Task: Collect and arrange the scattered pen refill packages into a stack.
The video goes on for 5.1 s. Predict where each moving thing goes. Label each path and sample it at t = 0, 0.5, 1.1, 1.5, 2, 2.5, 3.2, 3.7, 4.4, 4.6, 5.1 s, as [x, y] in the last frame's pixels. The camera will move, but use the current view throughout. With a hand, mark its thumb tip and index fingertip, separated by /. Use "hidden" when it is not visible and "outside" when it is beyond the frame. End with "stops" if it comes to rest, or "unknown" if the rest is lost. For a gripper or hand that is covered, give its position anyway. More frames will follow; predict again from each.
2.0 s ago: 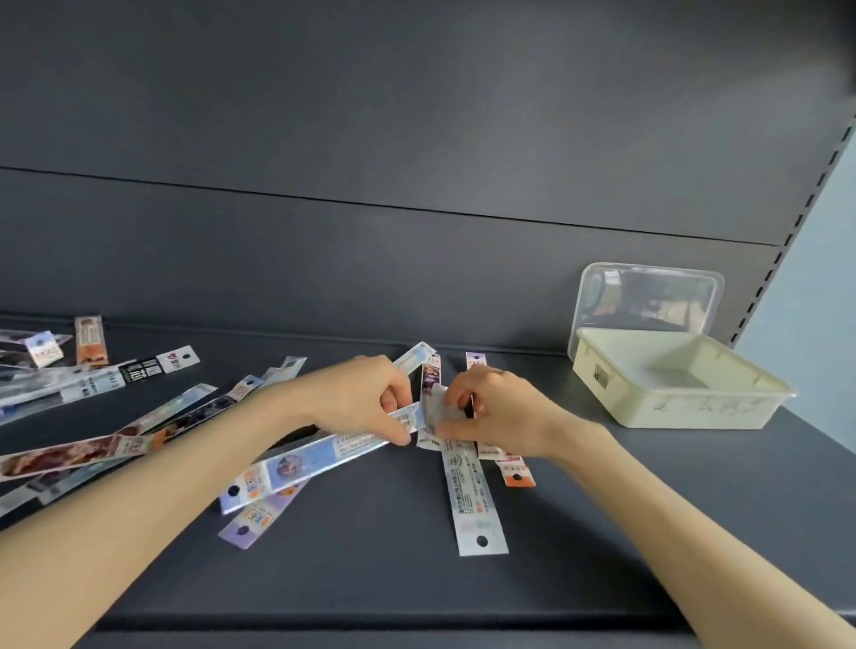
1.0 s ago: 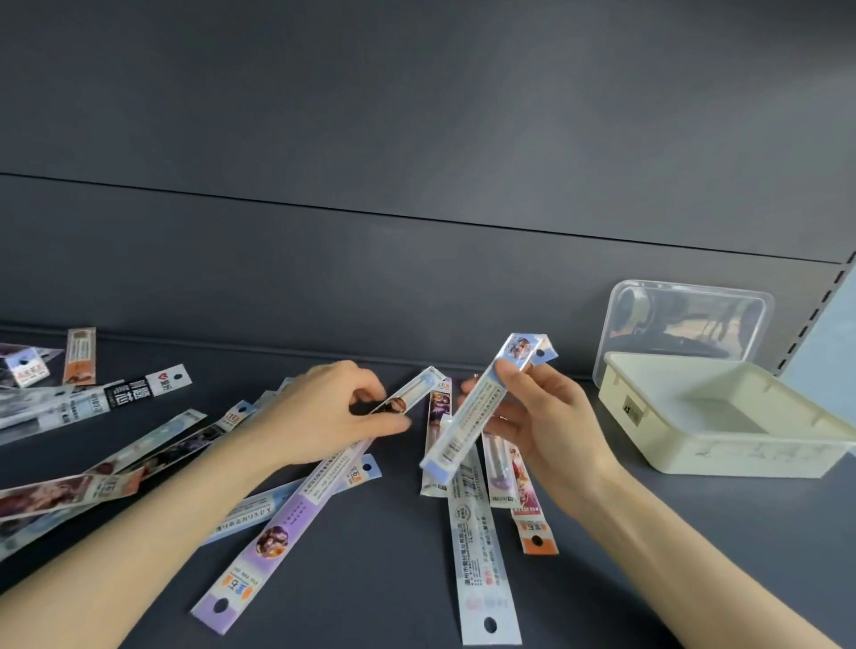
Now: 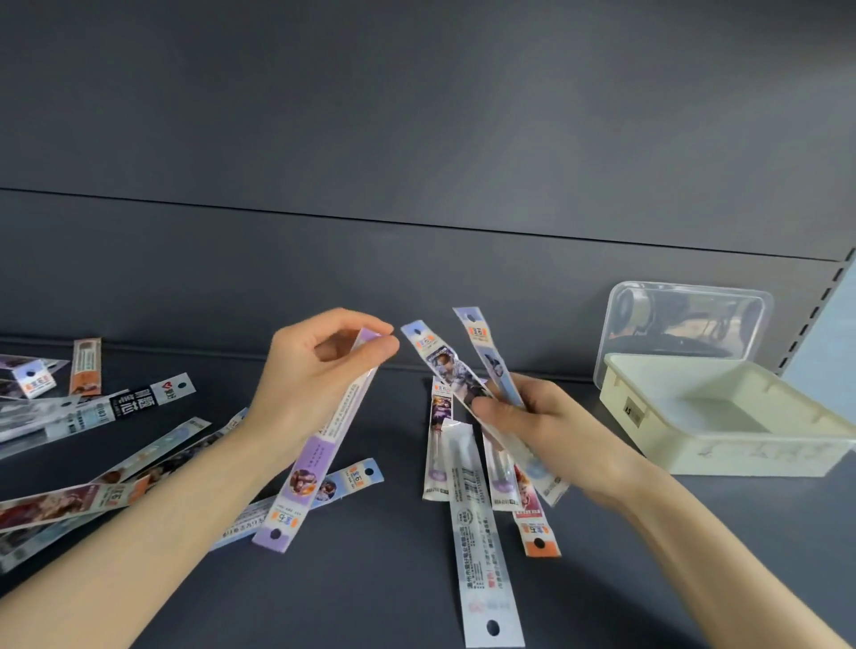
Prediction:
light blue refill package: [506, 385] [604, 351] hidden hidden hidden hidden hidden hidden hidden hidden hidden
blue-topped illustrated refill package: [479, 404] [571, 350] [660, 341] hidden hidden hidden hidden hidden hidden hidden hidden
purple refill package: [321, 448] [504, 352] [684, 371] [627, 381] [616, 385] [636, 377] [678, 365] [706, 357] hidden hidden hidden
translucent white refill package: [477, 535] [477, 535] [477, 535] [443, 535] [433, 544] [514, 543] [508, 543] [495, 502] [493, 522] [505, 540] [503, 463]
purple-topped illustrated refill package: [439, 436] [439, 436] [463, 423] [479, 415] [499, 405] [544, 370] [564, 384] [476, 342] [500, 334] [572, 395] hidden
purple-topped illustrated refill package: [499, 468] [499, 468] [499, 468] [488, 435] [521, 409] [583, 370] [644, 394] [663, 390] hidden hidden hidden
orange-topped refill package: [531, 508] [531, 508] [531, 508] [531, 508] [505, 467] [586, 453] [602, 437] [594, 358] [628, 381] [648, 349] hidden
stack of refill packages: hidden hidden [655, 376] [617, 387] [607, 392] [634, 383] [651, 384] [672, 378] [624, 383] [642, 379] [616, 397]
left hand: [394, 341]/[395, 333] [414, 294]/[391, 310] [548, 428]/[534, 425] [518, 448]/[472, 400] [506, 428]/[502, 428] [571, 395]/[560, 378] [585, 412]/[575, 401] [511, 360]/[500, 357] [536, 356]/[534, 368] [592, 426]/[577, 421] [436, 310]/[451, 341]
right hand: [472, 398]/[496, 422] [550, 326]/[546, 378] [607, 338]/[623, 374] [566, 387]/[592, 408] [559, 397]/[566, 411] [572, 383]/[581, 391] [599, 359]/[616, 395] [616, 348]/[607, 374] [586, 372]/[596, 395] [590, 364]/[612, 393] [565, 394]/[581, 418]

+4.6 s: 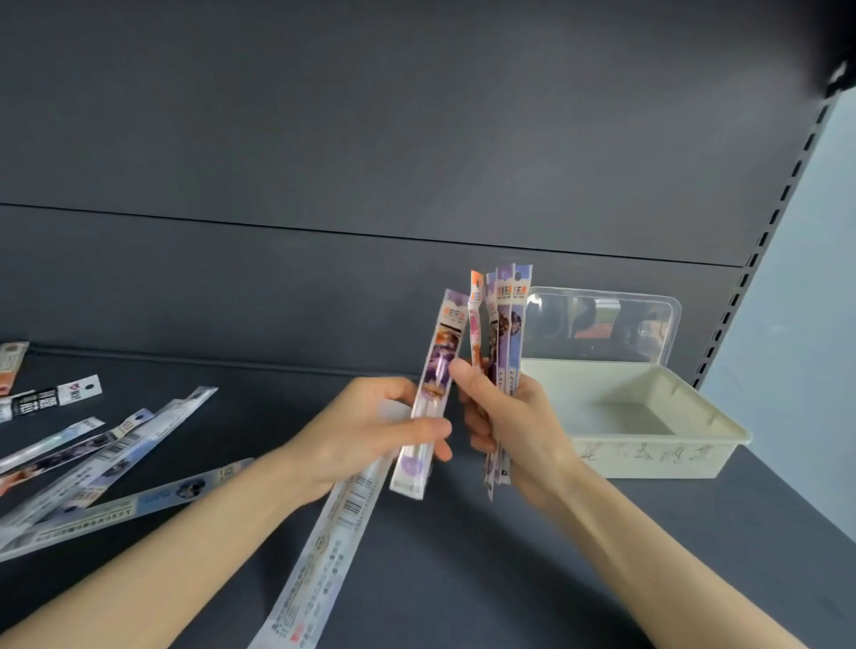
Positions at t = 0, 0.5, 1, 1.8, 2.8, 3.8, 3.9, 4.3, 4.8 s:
translucent white refill package: [328, 535] [356, 461] [428, 359] [418, 395] [180, 392] [163, 347] [167, 349] [213, 335] hidden
stack of refill packages: [499, 379] [473, 397] [543, 375] [437, 397] [222, 401] [206, 359] [210, 358] [265, 343] [256, 351]
light blue refill package: [127, 508] [127, 508] [127, 508] [127, 508] [127, 508] outside outside [116, 358] [144, 369]
black-labelled clear refill package: [94, 466] [94, 466] [94, 466] [94, 466] [33, 499] [62, 420] [71, 412] [49, 393] [41, 390]
blue-topped illustrated refill package: hidden hidden hidden hidden [112, 445] [141, 364] [144, 356] [154, 326] [159, 333]
left hand: [447, 425]/[440, 420] [308, 311]/[322, 342] [366, 343]/[362, 334] [453, 373]/[456, 341] [115, 528]/[136, 450] [147, 399]/[149, 374] [152, 399]/[163, 373] [123, 374]/[135, 357] [117, 379]/[122, 367]
right hand: [450, 364]/[469, 393] [423, 393]/[439, 417] [487, 357]/[499, 367] [387, 438]/[395, 416] [178, 416]/[197, 439] [161, 360]/[164, 366] [170, 360]/[164, 362] [232, 328]/[222, 334] [225, 321]/[225, 343]

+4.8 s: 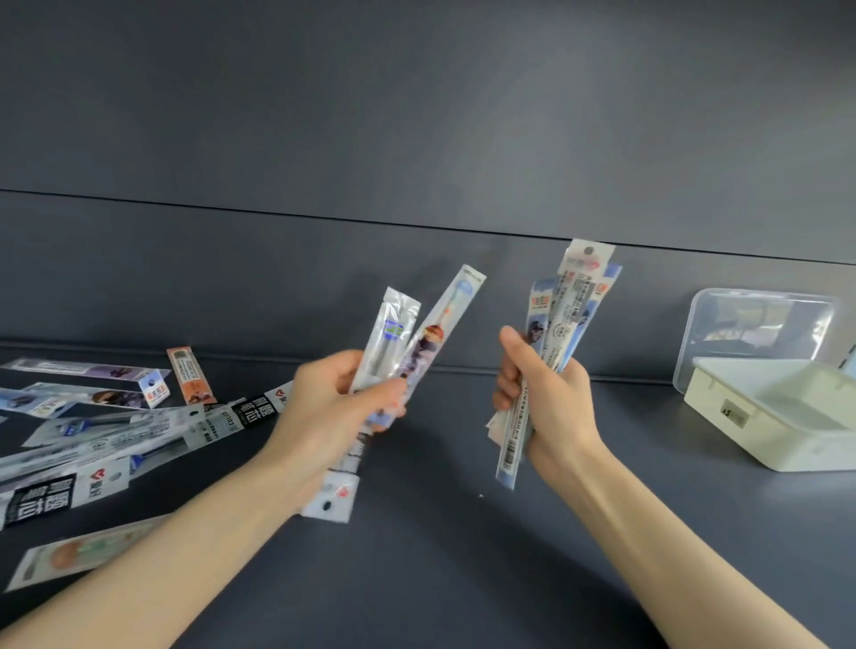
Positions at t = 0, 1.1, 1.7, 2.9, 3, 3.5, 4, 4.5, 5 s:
stack of refill packages: [548, 359] [494, 384] [524, 367] [453, 386] [449, 383] [445, 386] [394, 389] [332, 395] [262, 331]
black-labelled clear refill package: [364, 401] [350, 333] [452, 386] hidden hidden hidden hidden hidden hidden
blue-topped illustrated refill package: [428, 341] [478, 364] hidden [423, 376] [424, 376] [428, 386] [402, 388] hidden hidden
blue-topped illustrated refill package: hidden [300, 494] [300, 494] [300, 494] [300, 494] [300, 494] [258, 507] [215, 471] [125, 344]
blue-topped illustrated refill package: hidden hidden [194, 508] [194, 508] [194, 508] [194, 508] [194, 508] [167, 550] [92, 439]
left hand: [401, 387]/[404, 376] [338, 323]/[341, 314] [437, 422]/[440, 407] [476, 329]/[462, 280] [485, 328]/[470, 297] [493, 364]/[490, 352] [302, 491]/[284, 437] [257, 491]/[245, 473] [199, 370]/[206, 369]
right hand: [500, 329]/[513, 351] [442, 372]/[469, 384] [472, 345]/[483, 360] [398, 431]/[411, 403] [398, 434]/[403, 406] [400, 435]/[404, 415] [348, 416]/[353, 428] [295, 405]/[309, 422] [211, 330]/[214, 344]

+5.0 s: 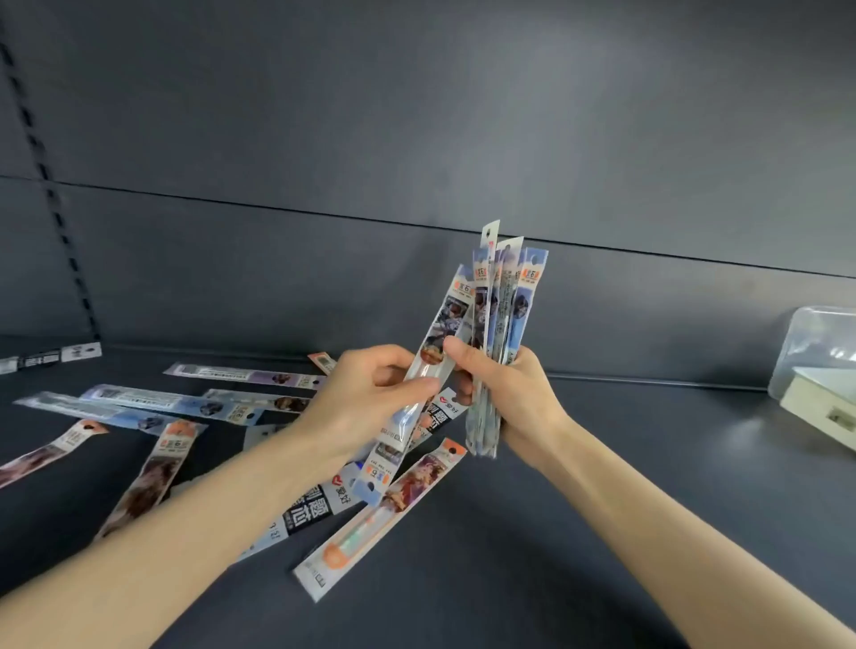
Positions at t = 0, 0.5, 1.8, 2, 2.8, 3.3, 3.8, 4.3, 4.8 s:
stack of refill packages: [496, 345] [520, 349] [513, 341] [541, 356] [634, 432] [628, 426] [513, 392] [482, 363] [474, 345]
blue-topped illustrated refill package: [431, 361] [421, 308] [485, 335] hidden hidden hidden hidden hidden hidden
blue-topped illustrated refill package: [391, 448] [425, 363] hidden hidden hidden hidden hidden hidden hidden
orange-topped refill package: [381, 518] [381, 518] [381, 518] [381, 518] [381, 518] [381, 518] [387, 498] [369, 409] [379, 371]
left hand: [437, 382]/[438, 380] [391, 348]/[397, 358] [461, 397]/[442, 378] [514, 369]/[486, 341] [703, 402]/[684, 383] [656, 378]/[604, 350] [412, 490]/[385, 442] [399, 399]/[358, 425] [398, 370]/[412, 380]
right hand: [443, 344]/[445, 357] [464, 346]/[462, 345] [463, 348]/[454, 343] [486, 381]/[491, 365] [595, 476]/[573, 428] [566, 447]/[600, 452] [461, 414]/[482, 430] [431, 368]/[457, 394] [414, 342]/[408, 325]

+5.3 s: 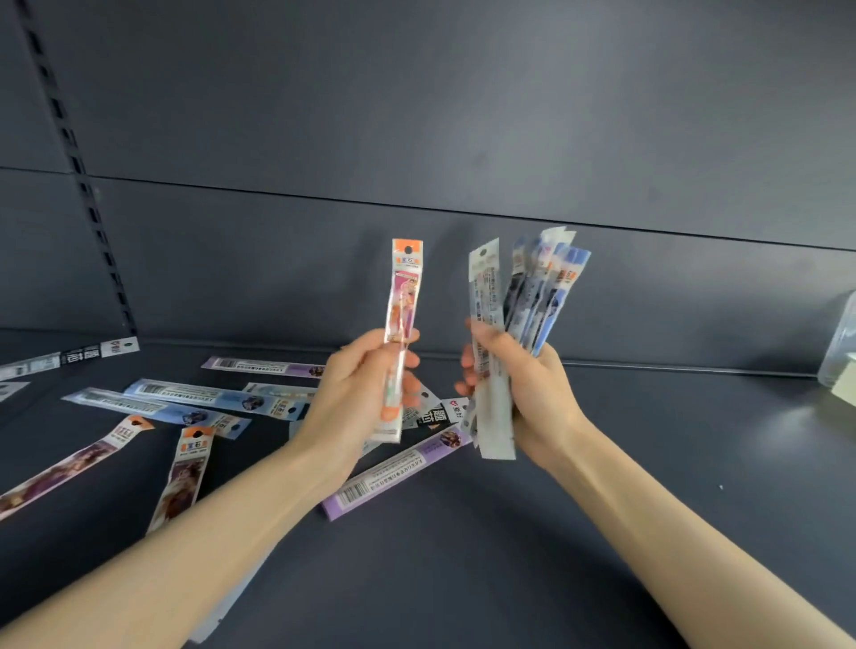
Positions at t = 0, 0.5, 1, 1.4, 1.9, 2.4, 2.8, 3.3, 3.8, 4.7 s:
stack of refill packages: [522, 341] [535, 346] [564, 411] [601, 403] [617, 399] [612, 393] [616, 391] [616, 371] [575, 383] [621, 373]
orange-topped refill package: [399, 340] [495, 374] [593, 437] hidden hidden hidden hidden hidden hidden hidden
translucent white refill package: [491, 351] [527, 325] hidden hidden hidden hidden hidden hidden hidden hidden
purple refill package: [399, 470] [399, 470] [399, 470] [399, 470] [399, 470] [457, 454] [540, 372] [616, 470] stops
black-labelled clear refill package: hidden hidden hidden [459, 424] [427, 418] [468, 414] [469, 364] [516, 308] [526, 364] hidden
translucent white refill package: hidden hidden hidden hidden hidden hidden [428, 404] [501, 347] [520, 402] [601, 373]
black-labelled clear refill package: [234, 595] [234, 595] [234, 595] [234, 595] [234, 595] [234, 595] hidden hidden hidden [415, 475]
left hand: [396, 340]/[424, 333] [456, 360]/[448, 354] [620, 364]/[603, 328] [469, 461]/[440, 417] [457, 423]/[423, 388] [488, 427]/[477, 415] [520, 331]/[503, 318] [532, 254]/[523, 240] [526, 301]/[538, 295] [479, 441]/[448, 410]
right hand: [469, 328]/[463, 336] [472, 353]/[478, 348] [500, 466]/[493, 433] [544, 456]/[555, 432] [566, 444]/[564, 426] [564, 429]/[560, 416] [554, 410]/[576, 422] [546, 394]/[542, 384] [533, 425]/[510, 399] [551, 396]/[586, 400]

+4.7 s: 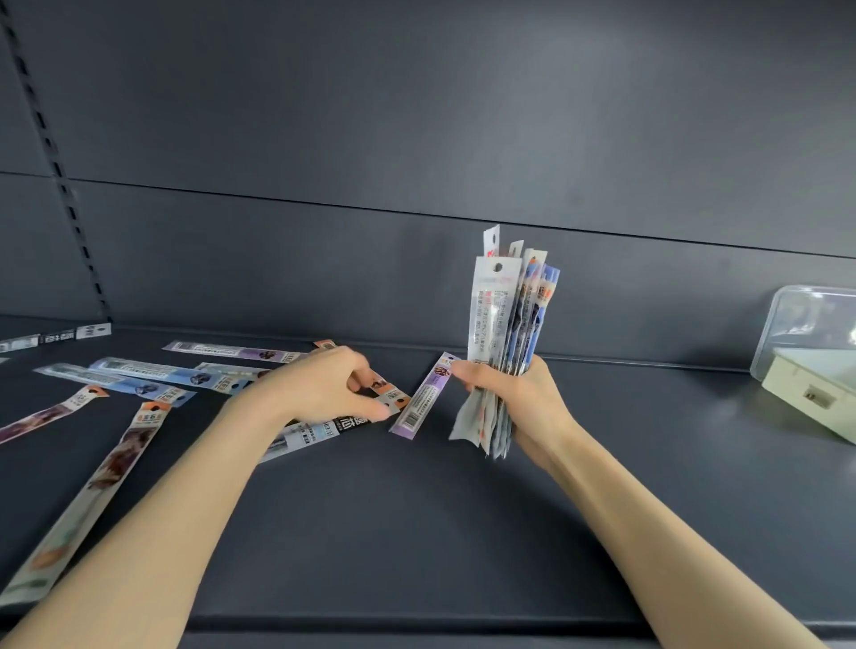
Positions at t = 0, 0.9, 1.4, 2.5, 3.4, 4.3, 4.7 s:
stack of refill packages: [504, 348] [464, 359] [452, 372] [500, 352] [512, 349] [462, 363] [436, 370]
purple refill package: [425, 396] [425, 396] [425, 396] [430, 391] [483, 356] [435, 412] [400, 434]
black-labelled clear refill package: [314, 432] [444, 347] hidden hidden hidden hidden hidden
orange refill package: [374, 384] [374, 384] [374, 384] [374, 384] [372, 385] [442, 338] [389, 428]
left hand: [391, 412]/[374, 387] [463, 293]/[456, 273] [492, 344]/[474, 289] [437, 406]/[410, 390] [396, 412]/[409, 384] [503, 323]/[491, 292] [475, 339]/[472, 299]
right hand: [447, 370]/[469, 371] [431, 399]/[416, 366] [413, 414]/[413, 355] [451, 384]/[464, 370] [468, 359]/[474, 352] [425, 403]/[418, 378] [397, 417]/[388, 388]

